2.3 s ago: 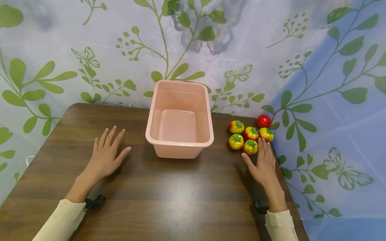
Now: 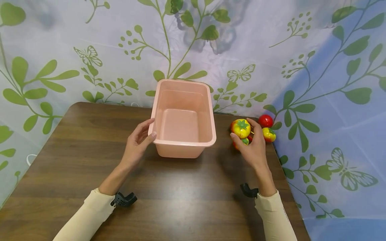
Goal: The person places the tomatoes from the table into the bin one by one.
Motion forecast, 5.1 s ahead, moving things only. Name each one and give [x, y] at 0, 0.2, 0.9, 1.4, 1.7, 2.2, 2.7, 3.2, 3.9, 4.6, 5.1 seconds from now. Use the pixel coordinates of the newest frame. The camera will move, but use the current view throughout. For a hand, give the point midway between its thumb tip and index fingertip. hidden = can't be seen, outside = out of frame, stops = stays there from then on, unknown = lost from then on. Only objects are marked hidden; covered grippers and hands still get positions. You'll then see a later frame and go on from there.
yellow-red tomato: [241, 129] [231, 124] [205, 127] [193, 141] stops
yellow-red tomato: [241, 143] [241, 143] [241, 143] [241, 143] [241, 143] [241, 143] [241, 143] [243, 143] [243, 141] [238, 129] [237, 123]
right hand: [243, 127] [233, 122] [206, 127] [205, 129] [206, 128] [221, 124] [246, 133] [243, 140] [243, 138] [239, 125] [238, 118]

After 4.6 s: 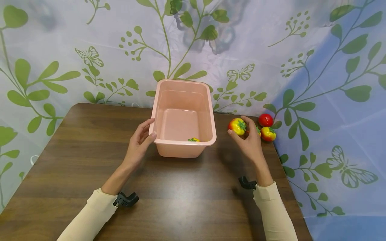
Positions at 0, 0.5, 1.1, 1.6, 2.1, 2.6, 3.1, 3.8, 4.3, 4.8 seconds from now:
yellow-red tomato: [237, 127] [236, 121] [215, 115] [203, 121] [173, 108] stops
right hand: [239, 124] [237, 117] [215, 112] [203, 118] [203, 119] [206, 118] [231, 114] [243, 118] [238, 124] [238, 121]

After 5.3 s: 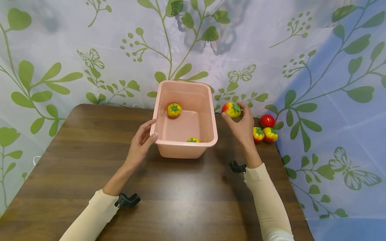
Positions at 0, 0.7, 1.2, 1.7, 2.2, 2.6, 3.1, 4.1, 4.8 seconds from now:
yellow-red tomato: [232, 111] [210, 117] [205, 121] [194, 110] stops
right hand: [234, 108] [212, 115] [206, 119] [206, 119] [206, 119] [226, 115] [257, 119] [256, 133] [255, 129]

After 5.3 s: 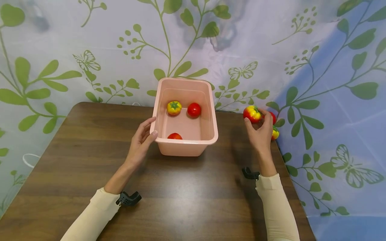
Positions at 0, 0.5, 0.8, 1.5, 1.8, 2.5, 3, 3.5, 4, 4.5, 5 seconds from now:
yellow-red tomato: [252, 114] [249, 111] [239, 110] [210, 116] [191, 139] stops
right hand: [255, 114] [251, 110] [241, 110] [212, 117] [209, 119] [210, 118] [225, 118] [252, 117] [268, 123] [274, 128] [274, 130]

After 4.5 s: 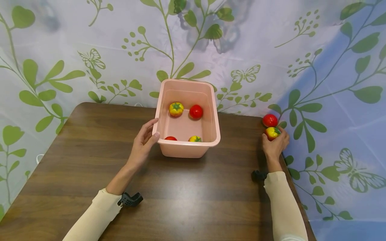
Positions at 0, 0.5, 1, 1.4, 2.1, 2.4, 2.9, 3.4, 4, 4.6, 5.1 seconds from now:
yellow-red tomato: [273, 133] [271, 134] [272, 134] [271, 131] [264, 123] [256, 120] [244, 118] [227, 116] [210, 117] [191, 125] [191, 125]
right hand: [276, 131] [276, 133] [276, 133] [275, 130] [266, 121] [258, 118] [246, 117] [231, 116] [213, 117] stops

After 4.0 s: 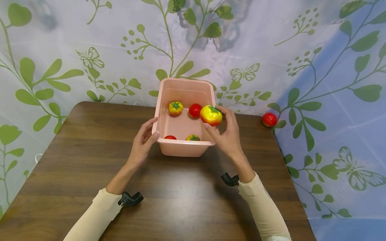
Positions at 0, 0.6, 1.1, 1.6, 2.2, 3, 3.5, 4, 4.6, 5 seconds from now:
yellow-red tomato: [211, 116] [191, 124] stops
red tomato: [269, 120] [269, 120] [269, 120] [269, 120] [269, 120] [270, 119] [268, 119] [265, 118] [263, 118] [260, 117]
right hand: [213, 116] [210, 119] [213, 118] [237, 114] [263, 115] [270, 117] [270, 119] [269, 118] [266, 117] [262, 114]

